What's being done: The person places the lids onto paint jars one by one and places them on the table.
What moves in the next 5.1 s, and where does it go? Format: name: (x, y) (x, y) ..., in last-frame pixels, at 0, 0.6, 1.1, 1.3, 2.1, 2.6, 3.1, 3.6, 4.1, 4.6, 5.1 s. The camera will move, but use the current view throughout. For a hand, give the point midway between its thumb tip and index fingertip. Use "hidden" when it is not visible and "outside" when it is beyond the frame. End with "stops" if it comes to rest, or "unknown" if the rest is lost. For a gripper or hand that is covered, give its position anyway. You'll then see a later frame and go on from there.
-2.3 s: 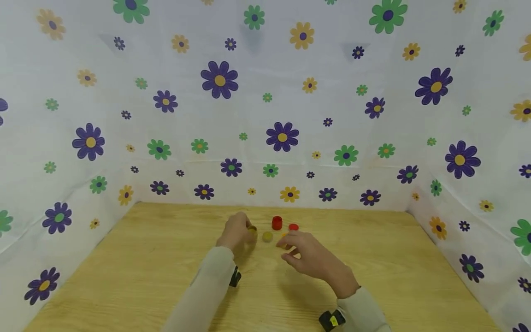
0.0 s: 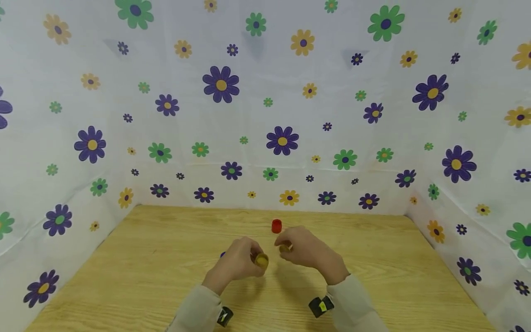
olive-yellow paint jar: (261, 262) (266, 264) stops
olive-yellow jar lid: (285, 248) (285, 250) (273, 261) stops
left hand: (257, 260) (261, 263) (265, 264) stops
right hand: (270, 246) (270, 250) (264, 257) stops

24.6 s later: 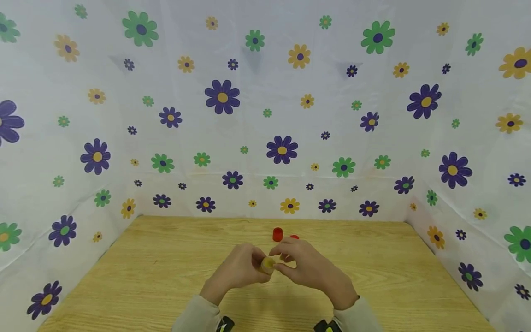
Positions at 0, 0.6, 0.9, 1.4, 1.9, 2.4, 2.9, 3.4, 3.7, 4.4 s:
olive-yellow paint jar: (265, 267) (258, 261) (258, 257) (255, 252) stops
olive-yellow jar lid: (268, 264) (259, 258) (259, 253) (255, 248) stops
orange paint jar: hidden (287, 252) (287, 252) (287, 252) (287, 252) (287, 252) (285, 256) (281, 264) (282, 267) (280, 273)
left hand: (262, 267) (252, 261) (251, 256) (247, 245) (277, 247) (279, 250) (276, 257) (275, 264) (276, 267) (274, 274)
right hand: (263, 258) (283, 245) (286, 245) (288, 243) (291, 243) (292, 244) (298, 246) (292, 248) (292, 248) (287, 253)

